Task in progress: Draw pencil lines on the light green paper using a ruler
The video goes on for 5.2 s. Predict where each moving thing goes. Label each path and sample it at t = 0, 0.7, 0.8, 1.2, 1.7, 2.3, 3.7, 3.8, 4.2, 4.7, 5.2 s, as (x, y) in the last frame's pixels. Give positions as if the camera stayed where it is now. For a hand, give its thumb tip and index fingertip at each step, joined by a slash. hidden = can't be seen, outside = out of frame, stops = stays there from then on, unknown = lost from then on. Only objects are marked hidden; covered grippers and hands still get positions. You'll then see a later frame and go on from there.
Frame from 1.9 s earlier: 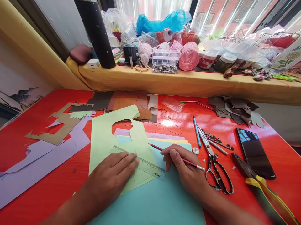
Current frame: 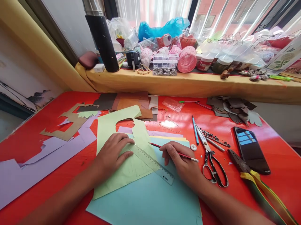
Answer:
clear plastic ruler: (150, 162) (152, 152) (152, 152) (155, 152) (151, 155) (150, 155) (155, 167) stops
left hand: (131, 149)/(133, 144) (134, 143)/(136, 142) (135, 140)/(137, 140) (141, 166)/(147, 153) (140, 167)/(146, 156) (140, 166)/(147, 156) (140, 171)/(150, 163) stops

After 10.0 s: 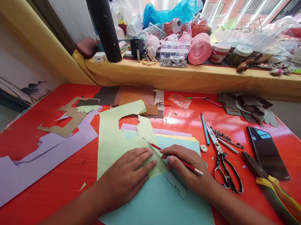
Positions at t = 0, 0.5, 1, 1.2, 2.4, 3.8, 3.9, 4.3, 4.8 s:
clear plastic ruler: (162, 167) (162, 167) (162, 167) (162, 167) (162, 167) (146, 178) stops
red pencil: (176, 159) (173, 159) (172, 159) (173, 159) (184, 162) (181, 160) stops
left hand: (147, 172)/(157, 163) (147, 173)/(157, 164) (146, 172)/(157, 163) (146, 173)/(157, 163) (146, 172)/(157, 163) (139, 171)/(144, 166) (139, 172)/(144, 166) (141, 172)/(145, 158) (141, 170)/(145, 158)
right hand: (167, 157)/(159, 156) (165, 157)/(156, 156) (165, 157)/(156, 157) (166, 157)/(157, 158) (172, 150)/(169, 165) (173, 154)/(165, 159) stops

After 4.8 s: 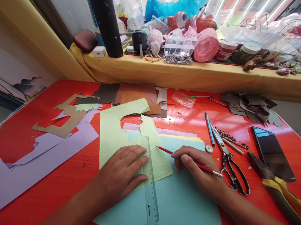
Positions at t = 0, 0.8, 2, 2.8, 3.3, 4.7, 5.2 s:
red pencil: (189, 161) (188, 162) (193, 165) (181, 158) (180, 152) (176, 153) (175, 154)
right hand: (180, 155)/(172, 160) (178, 155)/(171, 161) (183, 157)/(173, 163) (173, 147)/(164, 154) (175, 142)/(166, 149) (165, 145)/(162, 154) (164, 146)/(161, 155)

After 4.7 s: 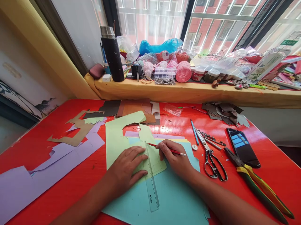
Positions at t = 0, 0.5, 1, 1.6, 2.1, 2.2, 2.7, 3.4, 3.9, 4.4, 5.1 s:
clear plastic ruler: (149, 174) (149, 174) (149, 174) (149, 174) (149, 174) (149, 174) (150, 174) (143, 181) (146, 178) (150, 176) (151, 174)
right hand: (158, 142)/(157, 152) (157, 143)/(156, 152) (158, 142)/(157, 153) (159, 142)/(159, 156) (160, 143)/(161, 158) (160, 143)/(161, 158) (160, 143)/(161, 158) (162, 141)/(161, 154) (163, 139)/(161, 152) stops

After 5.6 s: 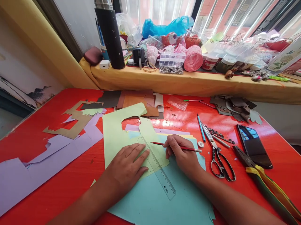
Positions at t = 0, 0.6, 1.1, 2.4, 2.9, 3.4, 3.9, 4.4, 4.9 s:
right hand: (167, 135)/(164, 149) (167, 136)/(164, 149) (165, 136)/(163, 149) (165, 136)/(163, 150) (165, 136)/(163, 150) (165, 136)/(163, 150) (162, 140)/(160, 151) stops

